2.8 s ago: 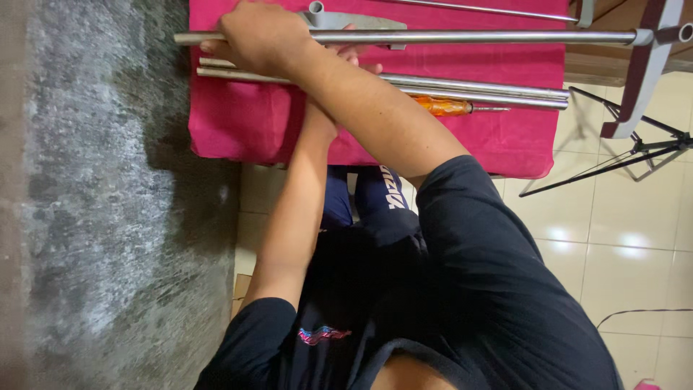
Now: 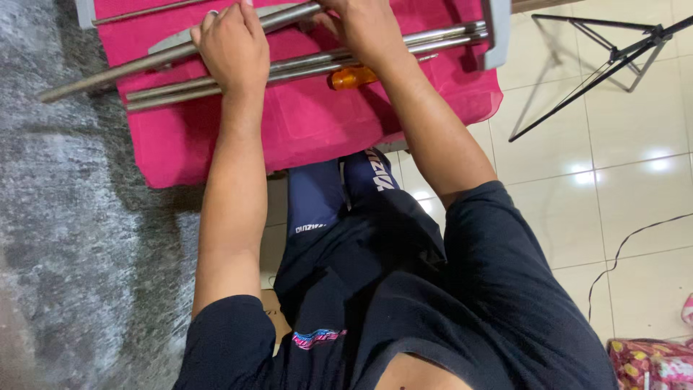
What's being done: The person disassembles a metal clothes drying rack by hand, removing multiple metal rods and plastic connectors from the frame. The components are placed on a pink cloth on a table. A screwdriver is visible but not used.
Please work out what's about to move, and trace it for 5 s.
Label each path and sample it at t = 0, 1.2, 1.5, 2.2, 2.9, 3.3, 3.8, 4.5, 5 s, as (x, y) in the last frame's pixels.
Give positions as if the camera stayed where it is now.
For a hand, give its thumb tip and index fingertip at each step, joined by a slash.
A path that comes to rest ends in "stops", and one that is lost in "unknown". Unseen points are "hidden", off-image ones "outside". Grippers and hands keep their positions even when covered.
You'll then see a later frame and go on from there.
thick steel tube: (265, 25) (241, 46) (247, 57) (232, 63) (251, 44) (239, 55) (233, 62) (221, 80) (222, 81)
grey plastic foot connector: (496, 19) outside outside outside outside outside outside outside (374, 2)
left hand: outside/(252, 20) (348, 13)/(342, 5) (360, 17)/(351, 4) (408, 12)/outside outside (398, 8)/(395, 6) outside (403, 17)/outside (413, 32)/outside

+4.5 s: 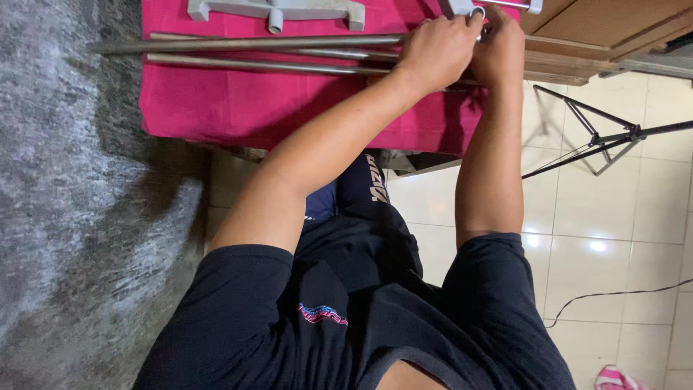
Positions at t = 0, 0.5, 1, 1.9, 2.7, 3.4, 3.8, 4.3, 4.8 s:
thick steel tube: (276, 43) (275, 44) (280, 44) (319, 45) (328, 43) (322, 52) (306, 55) stops
grey plastic foot connector: (463, 11) (443, 17) (451, 19) (451, 19) hidden hidden (442, 16) (428, 6) (395, 8)
left hand: (466, 40)/(472, 15) (471, 56)/(485, 20) (469, 49)/(480, 21) (328, 53)/(323, 30) (330, 50)/(325, 32) (325, 53)/(322, 44) (323, 56)/(322, 43) (322, 60)/(314, 38) (318, 63)/(311, 41)
right hand: (469, 30)/(477, 11) (468, 35)/(469, 9) (491, 14)/(470, 42) (513, 25)/(507, 33) (513, 63)/(516, 36) unknown

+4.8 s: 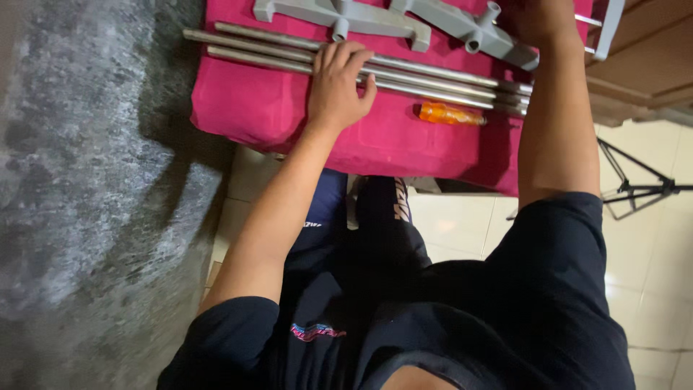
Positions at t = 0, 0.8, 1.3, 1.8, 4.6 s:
rack panel of thin rods with grey end brackets: hidden hidden hidden (472, 45) (421, 66)
left hand: (372, 76)/(369, 54) (372, 83)/(370, 59) (373, 68)/(371, 45) (370, 66)/(370, 46) (357, 72)/(350, 58)

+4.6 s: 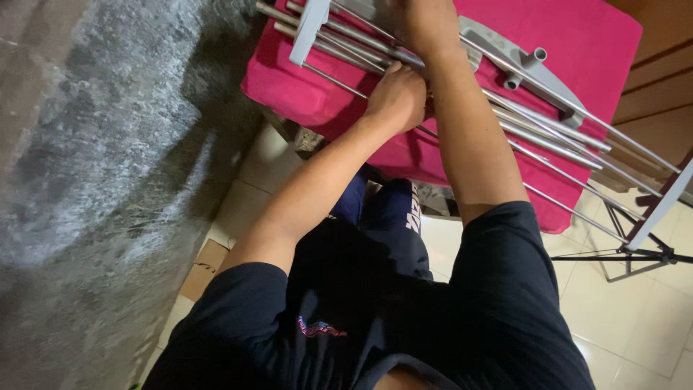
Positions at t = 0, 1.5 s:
left hand: (431, 104)/(427, 89) outside
right hand: (393, 3)/outside outside

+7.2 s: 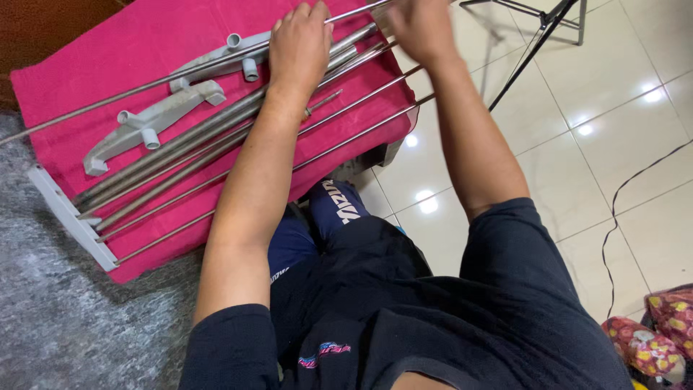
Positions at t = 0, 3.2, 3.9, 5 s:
rack panel of thin rods with grey end brackets: (244, 146) (241, 163) (245, 152) (204, 183)
thin steel rod: (211, 63) hidden (153, 125) (153, 125)
right hand: (391, 5)/outside (394, 23)/outside (400, 38)/outside (193, 182)/(187, 177)

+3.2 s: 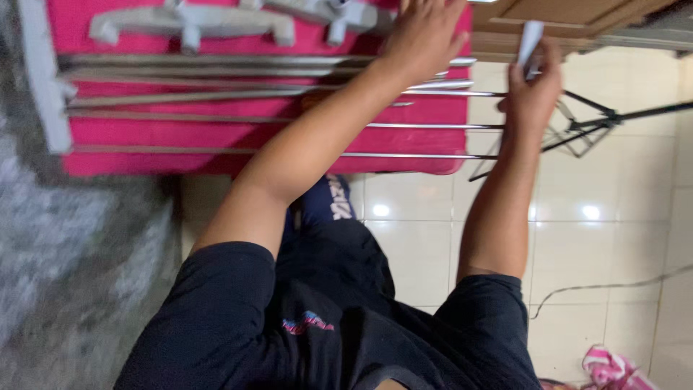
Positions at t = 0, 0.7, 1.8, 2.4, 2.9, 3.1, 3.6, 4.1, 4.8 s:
rack panel of thin rods with grey end brackets: (287, 94) (308, 90) (260, 96) (283, 96) (304, 97) (311, 96) (318, 99) (329, 104) (326, 96)
right hand: (513, 67)/(540, 41) (511, 86)/(532, 46) (250, 87)/(247, 79) (147, 79)/(147, 74) (93, 83)/(89, 70) (95, 87)/(94, 73) (93, 81)/(100, 68) (103, 84)/(105, 71) (92, 84)/(102, 80)

